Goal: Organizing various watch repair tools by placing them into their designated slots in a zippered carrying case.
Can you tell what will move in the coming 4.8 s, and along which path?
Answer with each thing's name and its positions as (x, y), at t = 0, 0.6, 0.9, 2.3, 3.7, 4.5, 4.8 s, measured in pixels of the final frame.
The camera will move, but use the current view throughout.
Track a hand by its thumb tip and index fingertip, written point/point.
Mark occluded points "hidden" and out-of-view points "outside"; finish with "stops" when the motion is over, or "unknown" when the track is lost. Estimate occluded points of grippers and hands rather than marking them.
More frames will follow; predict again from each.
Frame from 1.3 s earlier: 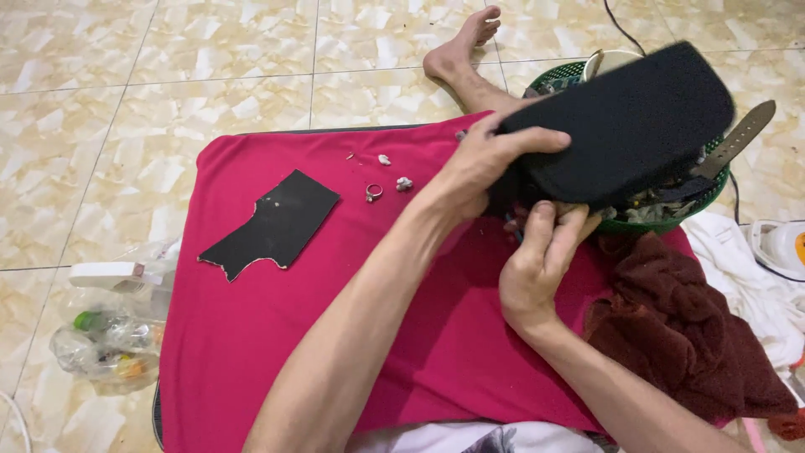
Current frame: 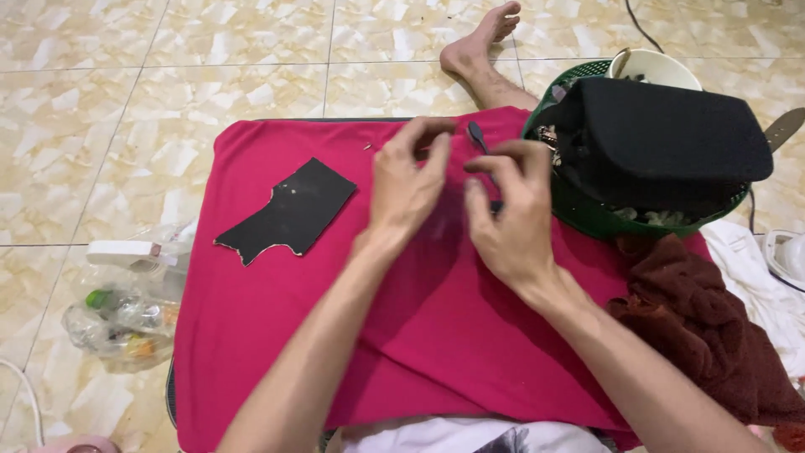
blue and black toothbrush: (491, 176) (491, 176) (491, 176) (470, 190) (444, 216) (456, 233) (456, 233)
small grey cotton wad: (426, 176) (426, 176) (446, 166) hidden hidden hidden hidden
left hand: (447, 137)/(456, 124) (389, 194)/(386, 174) (401, 191)/(402, 183) (356, 171)/(345, 173) (327, 166)/(319, 169) (346, 192)/(343, 188) (316, 172)/(314, 167)
right hand: (474, 180)/(469, 165) (430, 194)/(430, 165) (450, 171)/(446, 164) (465, 198)/(452, 163) (446, 215)/(432, 206) (476, 196)/(458, 184) (474, 188)/(463, 190)

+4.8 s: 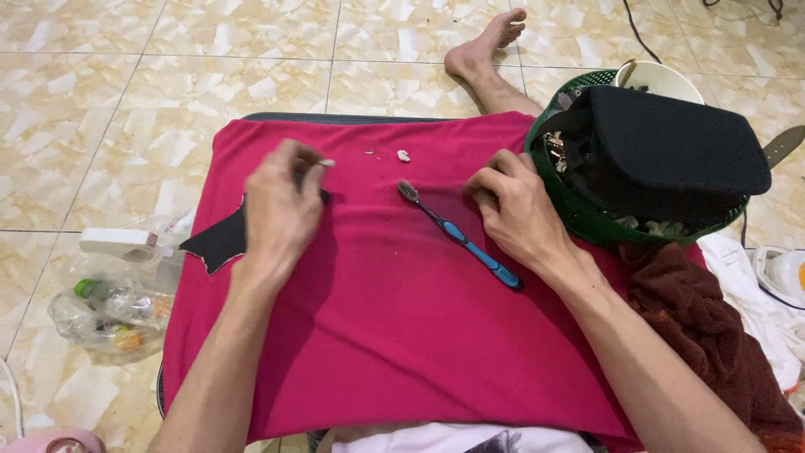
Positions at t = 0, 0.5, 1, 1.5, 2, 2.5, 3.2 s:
torn black sandpaper sheet: (237, 229) (283, 214) (287, 233) (315, 210) (380, 210) (416, 234) (415, 226)
left hand: (321, 167)/(319, 162) (278, 181)/(270, 179) (285, 178)/(267, 181) (306, 145)/(315, 156) (361, 152)/(366, 163) (418, 176)/(421, 177) (414, 189)/(418, 176)
right hand: (478, 190)/(468, 192) (427, 198)/(416, 192) (417, 201)/(407, 193) (377, 201)/(369, 188) (410, 185)/(408, 185) (431, 190)/(422, 181) (443, 186)/(435, 180)

